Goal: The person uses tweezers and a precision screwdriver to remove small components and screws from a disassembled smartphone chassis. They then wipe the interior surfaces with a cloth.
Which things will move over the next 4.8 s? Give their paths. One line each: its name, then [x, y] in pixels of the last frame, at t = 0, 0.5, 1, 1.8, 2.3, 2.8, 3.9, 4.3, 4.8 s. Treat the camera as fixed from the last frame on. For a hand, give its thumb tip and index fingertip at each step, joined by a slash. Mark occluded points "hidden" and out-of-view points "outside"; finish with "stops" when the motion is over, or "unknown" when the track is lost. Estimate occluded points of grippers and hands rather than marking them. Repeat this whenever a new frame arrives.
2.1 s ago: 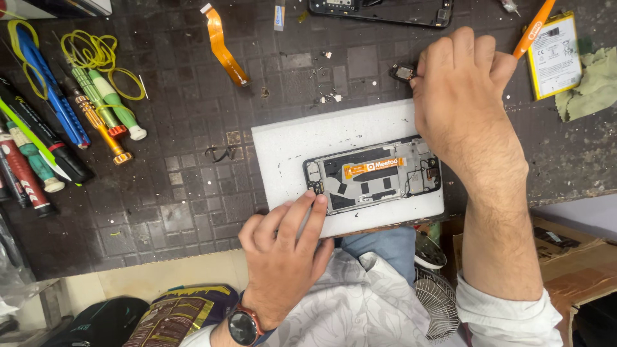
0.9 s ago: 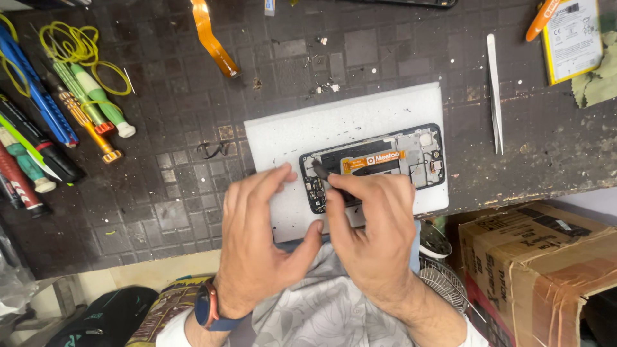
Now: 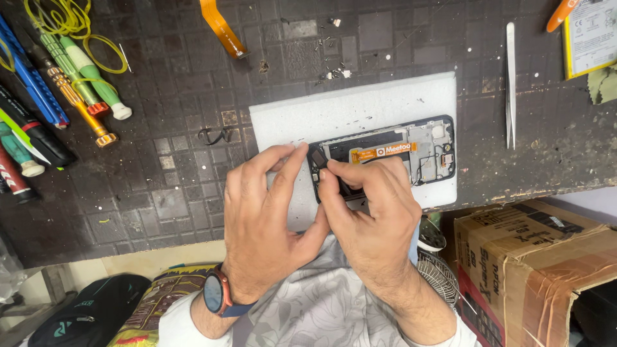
left hand: [323, 205]/[301, 144] [324, 203]/[304, 143] [323, 202]/[304, 142] [316, 199]/[303, 142] [317, 198]/[304, 143] [320, 201]/[311, 147] [316, 199]/[319, 147] [317, 193]/[322, 143] [313, 169]/[323, 141]
right hand: [325, 175]/[336, 165] [324, 174]/[333, 165] [322, 181]/[328, 174] [321, 180]/[326, 157] [322, 178]/[325, 154] [321, 180]/[323, 162] [323, 205]/[326, 167] [332, 211]/[331, 181] [318, 226]/[341, 193]

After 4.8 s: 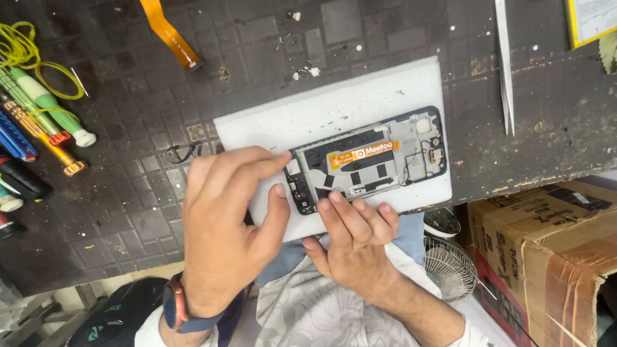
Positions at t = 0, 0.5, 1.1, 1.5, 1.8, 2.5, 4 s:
left hand: [280, 187]/[285, 158] [305, 189]/[288, 151] [293, 189]/[287, 154] [289, 191]/[276, 149] [276, 194]/[264, 153] [284, 191]/[270, 148] [285, 189]/[277, 156]
right hand: [304, 237]/[324, 202] [306, 236]/[326, 216] [308, 236]/[330, 216] [308, 235]/[331, 215] [309, 237]/[328, 217] [344, 239]/[334, 225] outside

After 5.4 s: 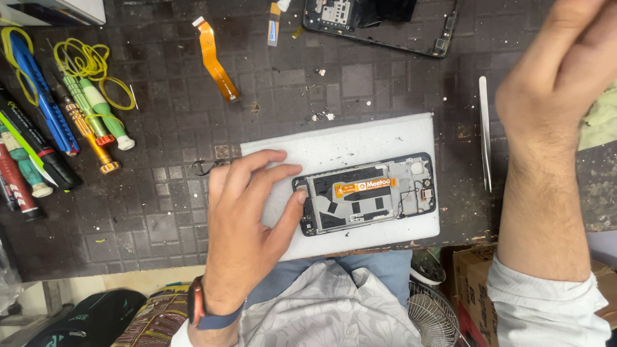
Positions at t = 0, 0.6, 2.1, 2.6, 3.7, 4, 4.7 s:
left hand: [300, 196]/[296, 167] [271, 93]/[277, 62] [280, 90]/[286, 83] [293, 101]/[297, 96] [312, 107]/[304, 102] [313, 105]/[307, 103] [305, 92]/[295, 92]
right hand: [575, 21]/[545, 43] [538, 11]/[523, 12] [513, 41]/[501, 43] [505, 47]/[503, 39] [502, 49]/[494, 61] [502, 49]/[497, 58] [505, 48]/[504, 51]

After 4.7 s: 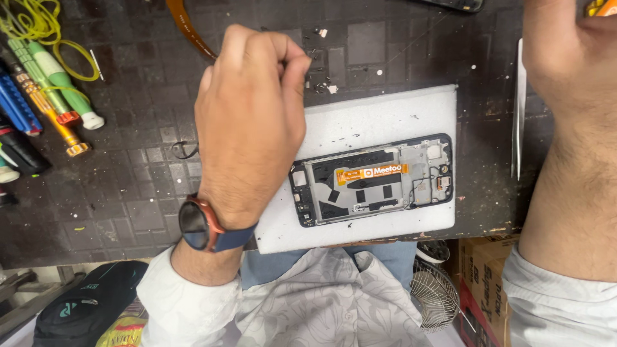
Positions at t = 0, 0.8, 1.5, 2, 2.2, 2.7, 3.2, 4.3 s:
pink precision screwdriver: hidden [422, 33] [390, 45] [410, 27] [413, 18] [450, 186] [381, 199] [378, 198]
left hand: [299, 65]/[287, 66] [274, 84]/[278, 57] [250, 85]/[261, 37] [247, 91]/[261, 36] [243, 93]/[259, 40] [258, 100]/[271, 73] [291, 151]/[291, 135] [291, 187]/[292, 153]
right hand: [555, 1]/[552, 5] [404, 44]/[406, 33] [368, 57]/[381, 41] [388, 42]/[390, 16] [452, 16]/[438, 21] [444, 175]/[510, 161] [358, 197]/[413, 190] [356, 195]/[412, 188]

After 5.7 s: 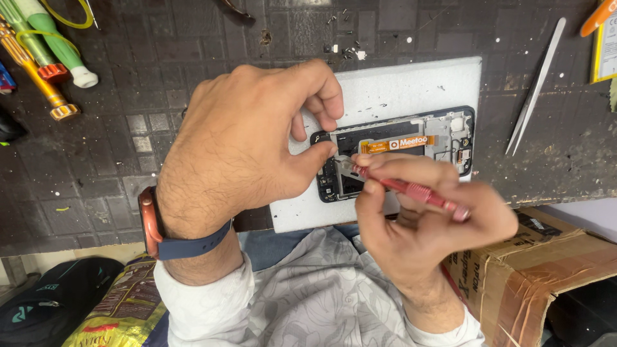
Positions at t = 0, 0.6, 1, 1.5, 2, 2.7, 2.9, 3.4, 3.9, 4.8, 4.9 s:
pink precision screwdriver: [405, 188] [357, 177] [359, 183] [355, 168] [350, 209] [354, 162] [354, 167] [360, 186] [364, 198] [360, 212] [360, 214]
left hand: [326, 150]/[327, 112] [324, 143]/[325, 110] [324, 143]/[322, 110] [326, 143]/[325, 110] [327, 145]/[325, 111] [325, 144]/[323, 111] [326, 144]/[325, 110] [313, 143]/[320, 111] [302, 121]/[331, 93] [321, 155]/[328, 104] [319, 156]/[326, 105]
right hand: [372, 170]/[437, 180] [358, 197]/[332, 183] [349, 194]/[362, 170] [368, 190]/[404, 169] [348, 210]/[330, 181] [362, 188]/[413, 166] [361, 186]/[395, 161] [353, 172]/[358, 156] [363, 208]/[359, 159] [348, 227]/[340, 189] [351, 223]/[341, 187]

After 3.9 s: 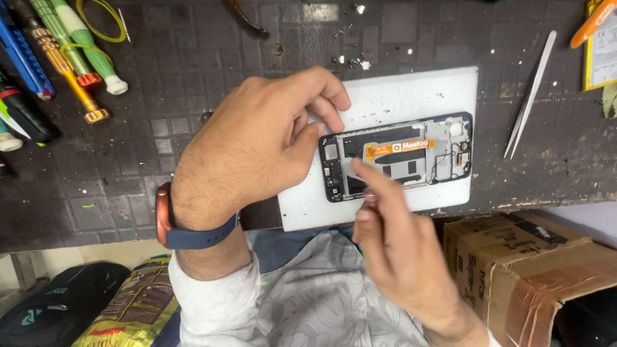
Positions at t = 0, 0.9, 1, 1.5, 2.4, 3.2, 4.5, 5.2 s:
pink precision screwdriver: [370, 200] [367, 214] [366, 216] [364, 223] hidden hidden hidden [502, 81]
left hand: [313, 127]/[339, 102] [330, 158]/[337, 111] [328, 159]/[334, 113] [331, 153]/[337, 111] [322, 45]/[305, 42] [326, 53]/[313, 54] [336, 177]/[356, 197] [361, 148]/[385, 168]
right hand: [369, 210]/[365, 164] [355, 228]/[347, 191] [357, 225]/[348, 190] [358, 225]/[350, 187] outside outside unknown

